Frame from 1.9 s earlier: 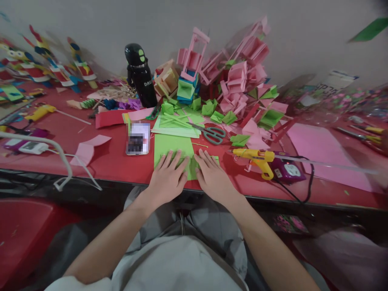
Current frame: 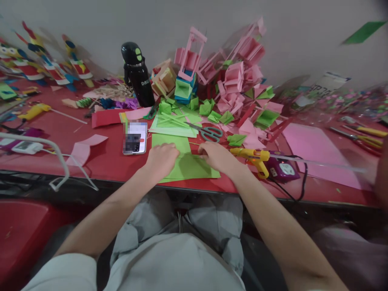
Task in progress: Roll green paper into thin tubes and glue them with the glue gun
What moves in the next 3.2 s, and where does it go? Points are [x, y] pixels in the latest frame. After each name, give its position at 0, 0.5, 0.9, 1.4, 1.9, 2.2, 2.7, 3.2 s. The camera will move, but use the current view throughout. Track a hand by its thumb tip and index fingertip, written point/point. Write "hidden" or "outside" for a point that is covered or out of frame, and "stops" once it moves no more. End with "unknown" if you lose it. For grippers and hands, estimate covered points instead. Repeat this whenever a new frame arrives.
left hand: [170, 156]/[174, 161] [173, 156]/[176, 159] [185, 171]/[182, 163] [189, 176]/[188, 159] [182, 172]/[181, 158] [173, 162]/[180, 161] [173, 156]/[179, 157] [175, 163]/[178, 166]
right hand: [202, 156]/[199, 156] [206, 156]/[200, 158] [198, 167]/[198, 163] [196, 172]/[192, 158] [193, 173]/[193, 158] [195, 161]/[192, 162] [196, 158]/[193, 159] [201, 163]/[194, 164]

